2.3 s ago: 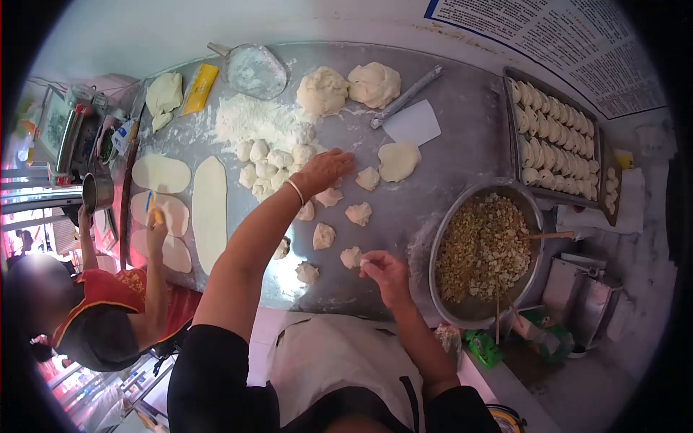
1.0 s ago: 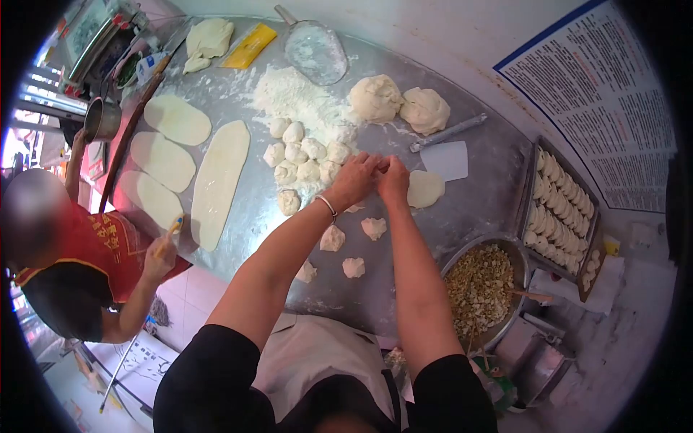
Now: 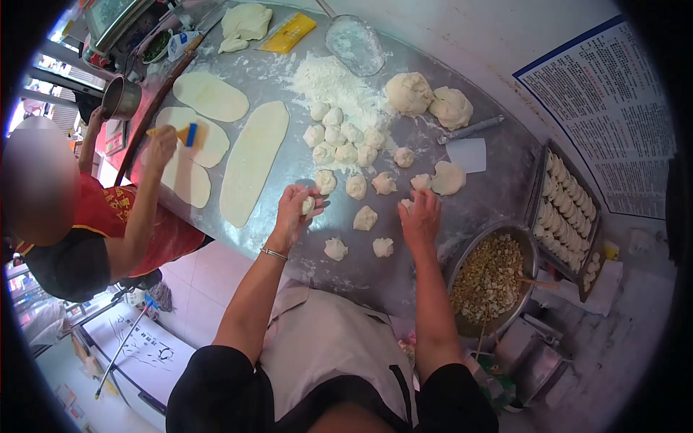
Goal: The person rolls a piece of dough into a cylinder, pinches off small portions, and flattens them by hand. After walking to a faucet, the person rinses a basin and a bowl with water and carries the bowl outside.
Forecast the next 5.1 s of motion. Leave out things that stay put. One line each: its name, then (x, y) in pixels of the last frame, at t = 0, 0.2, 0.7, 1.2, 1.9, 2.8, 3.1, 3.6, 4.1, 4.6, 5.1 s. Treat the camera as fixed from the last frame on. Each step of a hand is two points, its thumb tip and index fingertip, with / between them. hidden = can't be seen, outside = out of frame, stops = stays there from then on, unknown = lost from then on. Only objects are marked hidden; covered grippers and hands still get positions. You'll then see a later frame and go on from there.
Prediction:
small dough piece: (325, 182) (325, 181) (325, 183) (323, 184) (341, 186) (348, 188) (348, 188) (348, 188) (348, 188) (348, 188) hidden
small dough piece: (307, 205) (310, 195) (309, 196) (303, 210) (310, 194) (317, 188) stops
small dough piece: (356, 186) (355, 187) (379, 191) hidden hidden (366, 176) (366, 176) (366, 176) (366, 176) (366, 176) hidden
small dough piece: (384, 184) (384, 184) (384, 184) (384, 184) (384, 184) (384, 183) (400, 191) (389, 193) (389, 193) (389, 193) hidden
small dough piece: (382, 248) (382, 248) (382, 248) (382, 248) (382, 248) (382, 248) (382, 248) (382, 248) (382, 248) (382, 248) (393, 229)
left hand: (309, 191)/(312, 186) (323, 197)/(312, 170) (325, 198)/(317, 174) (296, 190)/(307, 202) (308, 195)/(304, 180) (301, 195)/(301, 189) (265, 236)/(264, 231) (248, 263)/(253, 263) (237, 289)/(238, 290) (305, 218)/(302, 202) (344, 226)/(359, 211)
right hand: (404, 206)/(416, 191) (361, 197)/(362, 177) (387, 180)/(377, 170) (338, 195)/(346, 178) (344, 188)/(342, 186) (387, 196)/(388, 174) (402, 178)/(394, 176) (380, 172)/(383, 164) (332, 95)/(333, 77) (376, 159)/(381, 141) (392, 238)/(409, 213)

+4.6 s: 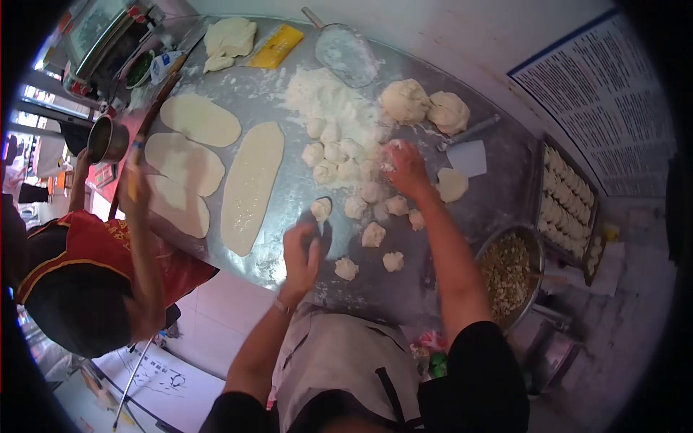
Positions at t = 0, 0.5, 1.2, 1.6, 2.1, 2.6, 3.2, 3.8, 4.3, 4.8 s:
small dough piece: (393, 261) (402, 242) hidden hidden hidden hidden hidden hidden hidden hidden
left hand: (314, 243)/(310, 228) (353, 245)/(367, 228) (334, 164)/(326, 136) (359, 228)/(365, 201) (369, 190)/(370, 167) (360, 158)/(360, 137) (346, 164)/(349, 146) (334, 143)/(328, 122) (335, 172)/(336, 146) (354, 219)/(366, 194)
right hand: (380, 173)/(383, 154) (402, 251)/(417, 226) (390, 179)/(407, 157) (367, 236)/(370, 208) (355, 214)/(355, 188) (353, 188)/(358, 161) (344, 211)/(348, 180) (367, 183)/(378, 156) (388, 157)/(403, 134) (397, 190)/(406, 173)

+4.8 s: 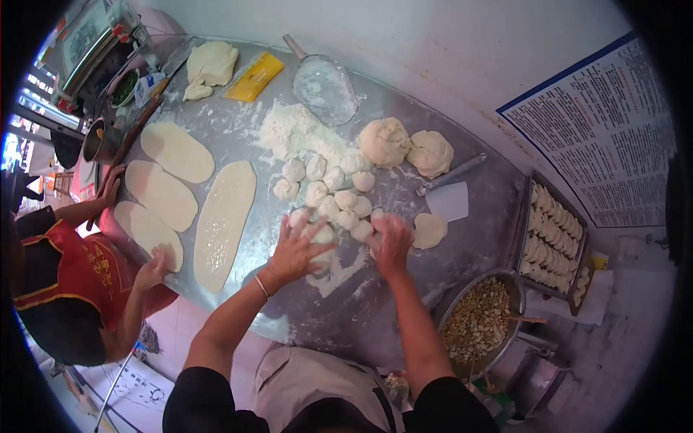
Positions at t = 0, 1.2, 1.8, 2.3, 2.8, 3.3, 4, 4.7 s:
large dough piece: (384, 143) (298, 261) (311, 294) (328, 310) (335, 330) (343, 282) (337, 301) (335, 296)
left hand: (322, 268)/(335, 244) (280, 263)/(282, 242) (296, 294)/(305, 277) (335, 293)/(334, 281) (338, 318)/(337, 313) (336, 279)/(330, 277) (330, 301)/(327, 293) (343, 287)/(339, 285)
right hand: (369, 239)/(378, 223) (345, 293)/(353, 258) (325, 273)/(311, 273) (341, 295)/(347, 286) (340, 326)/(342, 313) (344, 276)/(351, 268) (331, 293)/(339, 286) (355, 277)/(362, 269)

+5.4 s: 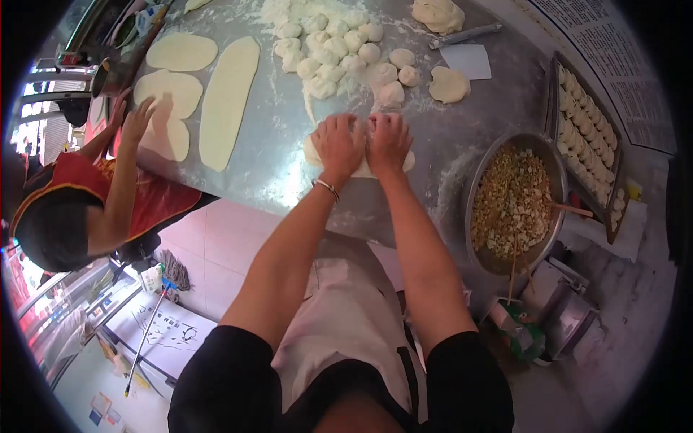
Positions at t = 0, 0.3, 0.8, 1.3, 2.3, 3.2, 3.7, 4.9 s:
large dough piece: (361, 157) (353, 195) (321, 190) (306, 128) (346, 156) (331, 165) (337, 160) (337, 160)
left hand: (357, 130)/(355, 126) (358, 200)/(356, 189) (321, 196)/(317, 181) (298, 91)/(292, 87) (343, 141)/(344, 134) (329, 149)/(325, 150) (298, 91)/(296, 72) (343, 63)/(341, 39)
right hand: (370, 132)/(375, 125) (357, 205)/(359, 197) (324, 194)/(327, 183) (312, 113)/(320, 114) (361, 147)/(366, 145) (359, 133)/(363, 132) (368, 115)/(372, 97) (372, 81)/(381, 57)

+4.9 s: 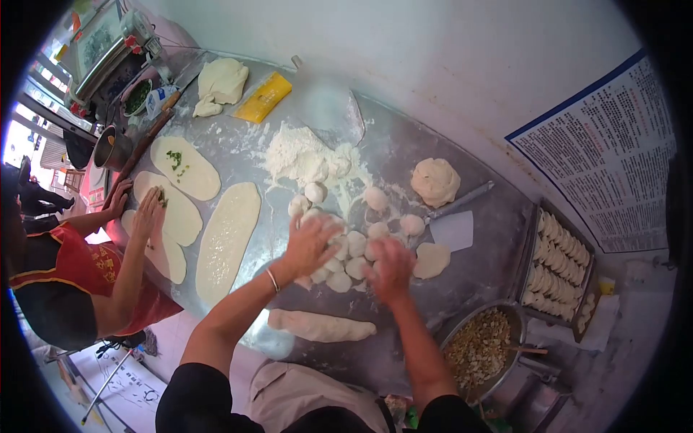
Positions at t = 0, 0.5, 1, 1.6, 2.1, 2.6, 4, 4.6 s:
large dough piece: (322, 326) (322, 326) (322, 326) (322, 326) (322, 327) (329, 295) (318, 340) (325, 306)
left hand: (338, 246)/(340, 218) (323, 285)/(340, 265) (321, 264)/(331, 245) (326, 264)/(343, 252) (311, 337)/(324, 320) (301, 323)/(308, 310) (297, 359)/(309, 342) (291, 315)/(300, 309)
right hand: (361, 268)/(374, 242) (344, 293)/(338, 279) (359, 270)/(360, 243) (387, 253)/(395, 232) (334, 336)/(334, 324) (361, 326)/(352, 318) (327, 353)/(321, 343) (345, 312)/(341, 298)

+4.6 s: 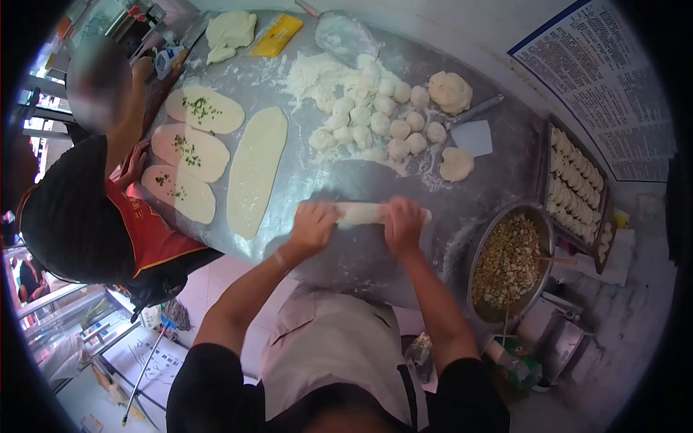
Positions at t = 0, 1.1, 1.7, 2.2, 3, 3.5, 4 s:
large dough piece: (363, 213) (362, 224) (364, 224) (369, 229) (350, 265) (364, 262) (372, 243)
left hand: (331, 222)/(340, 213) (360, 206)/(360, 191) (352, 211)/(354, 186) (342, 248)/(346, 227) (324, 308)/(329, 295) (301, 298)/(301, 283) (302, 270)/(304, 248)
right hand: (384, 215)/(379, 199) (363, 198)/(367, 179) (385, 206)/(387, 181) (391, 218)/(399, 202) (401, 217)/(402, 215) (432, 220)/(432, 226) (441, 214)/(444, 212)

